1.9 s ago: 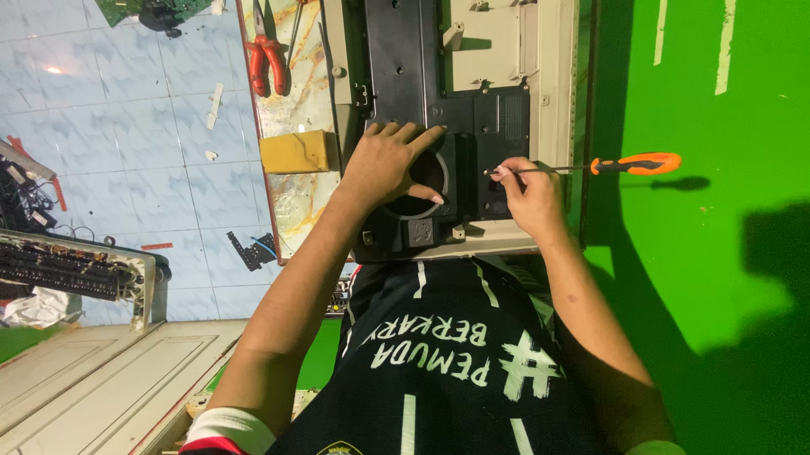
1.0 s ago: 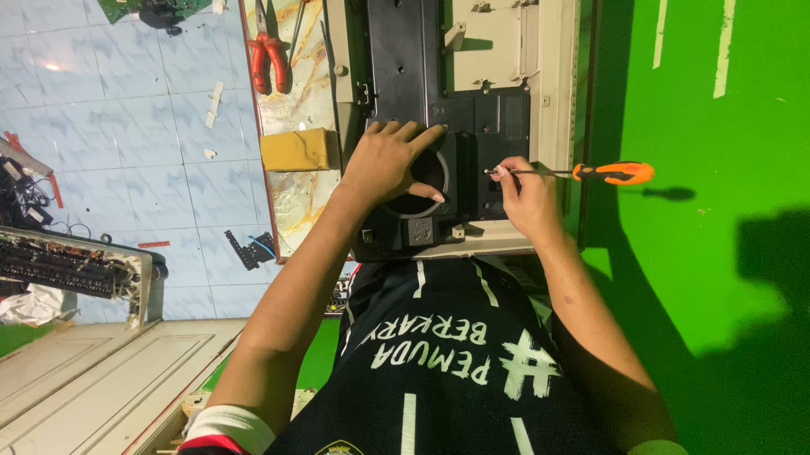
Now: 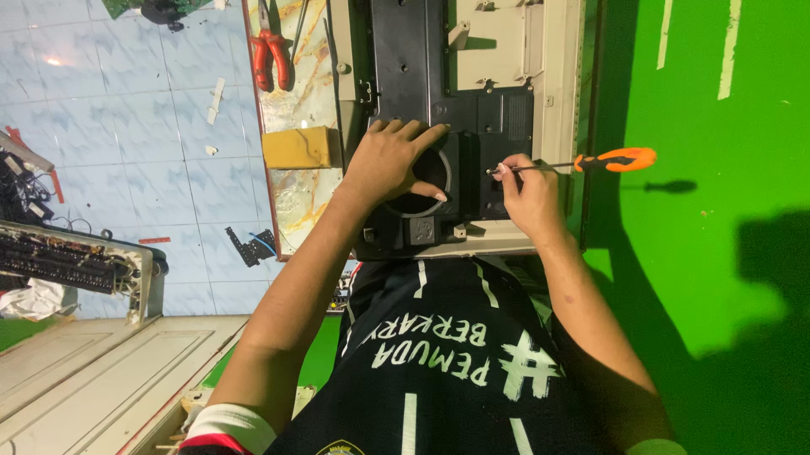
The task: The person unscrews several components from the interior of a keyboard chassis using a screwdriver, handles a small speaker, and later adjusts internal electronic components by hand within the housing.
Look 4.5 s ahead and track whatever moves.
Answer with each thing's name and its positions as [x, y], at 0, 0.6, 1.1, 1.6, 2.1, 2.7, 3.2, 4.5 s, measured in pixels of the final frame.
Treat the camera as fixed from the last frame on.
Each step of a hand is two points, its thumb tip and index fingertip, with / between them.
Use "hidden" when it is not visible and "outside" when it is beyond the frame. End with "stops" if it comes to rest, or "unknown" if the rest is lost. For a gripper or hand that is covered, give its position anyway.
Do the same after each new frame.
orange and black handled screwdriver: [583, 163] [579, 167] [573, 175] [566, 170] [565, 167] [560, 154] [565, 164] [555, 167]

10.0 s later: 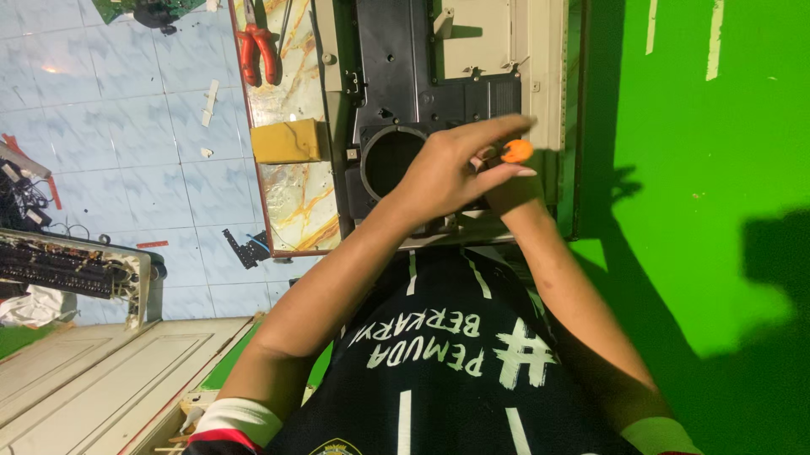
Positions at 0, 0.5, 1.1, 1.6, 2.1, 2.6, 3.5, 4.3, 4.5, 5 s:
orange and black handled screwdriver: [509, 153] [509, 155] [521, 173] [524, 169] [529, 171] [535, 174] [535, 168] [526, 171] stops
left hand: [517, 174]/[523, 119] [516, 169]/[543, 129] [520, 185]/[537, 165] [524, 183]/[538, 160] [524, 184]/[537, 158] [536, 193]/[539, 138] [524, 190]/[530, 152] [530, 183]/[526, 127] [530, 182]/[525, 110] [527, 190]/[533, 97]
right hand: [474, 159]/[473, 151] [564, 153]/[563, 124] [531, 184]/[526, 161] [534, 182]/[529, 160] [521, 179]/[542, 158] [534, 178]/[534, 158] [531, 177]/[527, 146] [525, 177]/[524, 154] [521, 180]/[525, 156] [537, 179]/[522, 149]

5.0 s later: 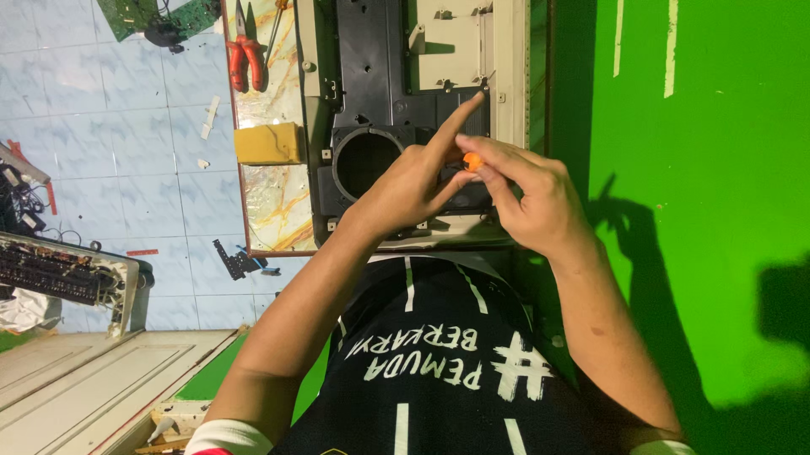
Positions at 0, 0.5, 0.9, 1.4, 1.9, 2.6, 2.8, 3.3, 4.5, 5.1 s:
left hand: [476, 179]/[473, 89] [468, 177]/[458, 86] [466, 174]/[456, 86] [458, 171]/[451, 82] [465, 172]/[458, 91] [465, 183]/[467, 99] [466, 181]/[461, 98] [454, 166]/[461, 149] [454, 178]/[457, 164] [466, 177]/[476, 161]
right hand: [477, 164]/[462, 134] [473, 178]/[464, 131] [467, 170]/[470, 146] [473, 174]/[460, 131] [466, 166]/[466, 140] [463, 182]/[466, 152] [464, 182]/[445, 157] [453, 154]/[447, 135] [446, 170]/[449, 150] [460, 177]/[453, 129]

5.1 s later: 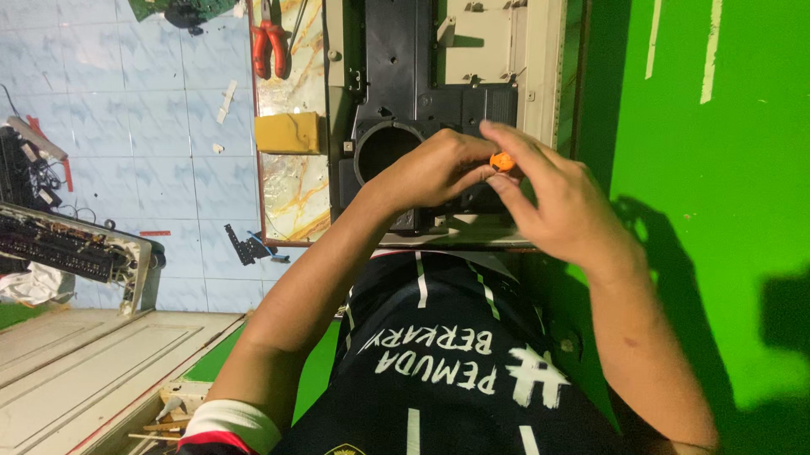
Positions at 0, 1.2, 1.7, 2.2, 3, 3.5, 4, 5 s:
orange and black handled screwdriver: [500, 162] [503, 167] [492, 162] [497, 165] [481, 156] [462, 146] [372, 149] [365, 99]
left hand: [494, 180]/[505, 164] [497, 177]/[500, 166] [483, 179]/[489, 164] [489, 179]/[491, 168] [492, 175]/[503, 158] [486, 176]/[505, 141] [384, 182]/[376, 212] [364, 159]/[344, 144]
right hand: [492, 181]/[488, 130] [503, 175]/[490, 136] [484, 172]/[492, 152] [491, 172]/[487, 139] [507, 184]/[528, 136] [485, 226]/[469, 206] [463, 219]/[478, 234] [423, 162]/[441, 136]

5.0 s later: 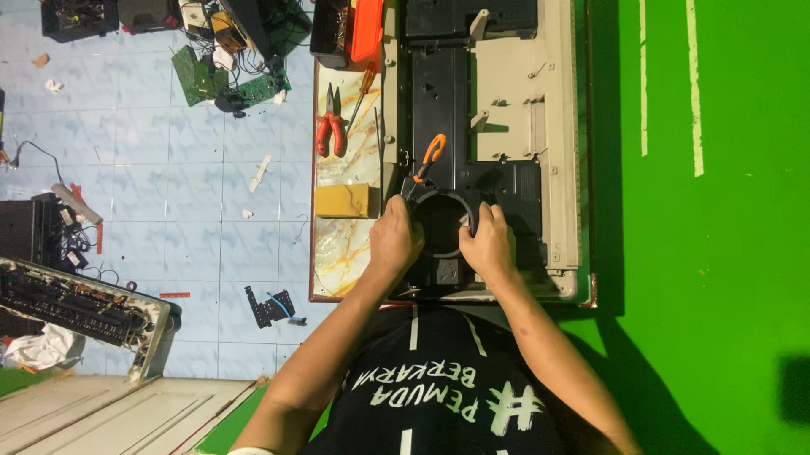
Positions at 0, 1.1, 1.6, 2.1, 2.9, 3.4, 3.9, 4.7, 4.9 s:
orange and black handled screwdriver: [420, 176] [433, 188] [430, 179] [423, 183] [361, 215] [314, 291] [201, 308] [83, 192] [81, 159]
left hand: [416, 224]/[401, 211] [429, 231]/[408, 220] [421, 225]/[414, 215] [424, 228]/[408, 218] [372, 259]/[363, 243] [258, 337]/[262, 328] [138, 380]/[143, 370] [6, 259]/[21, 255] [2, 215]/[13, 218]
right hand: [468, 226]/[483, 205] [473, 228]/[492, 202] [476, 231]/[494, 203] [475, 227]/[495, 201] [445, 232]/[446, 237] [300, 302]/[299, 307] [196, 328]/[200, 334] [103, 172]/[106, 190] [99, 151]/[110, 155]

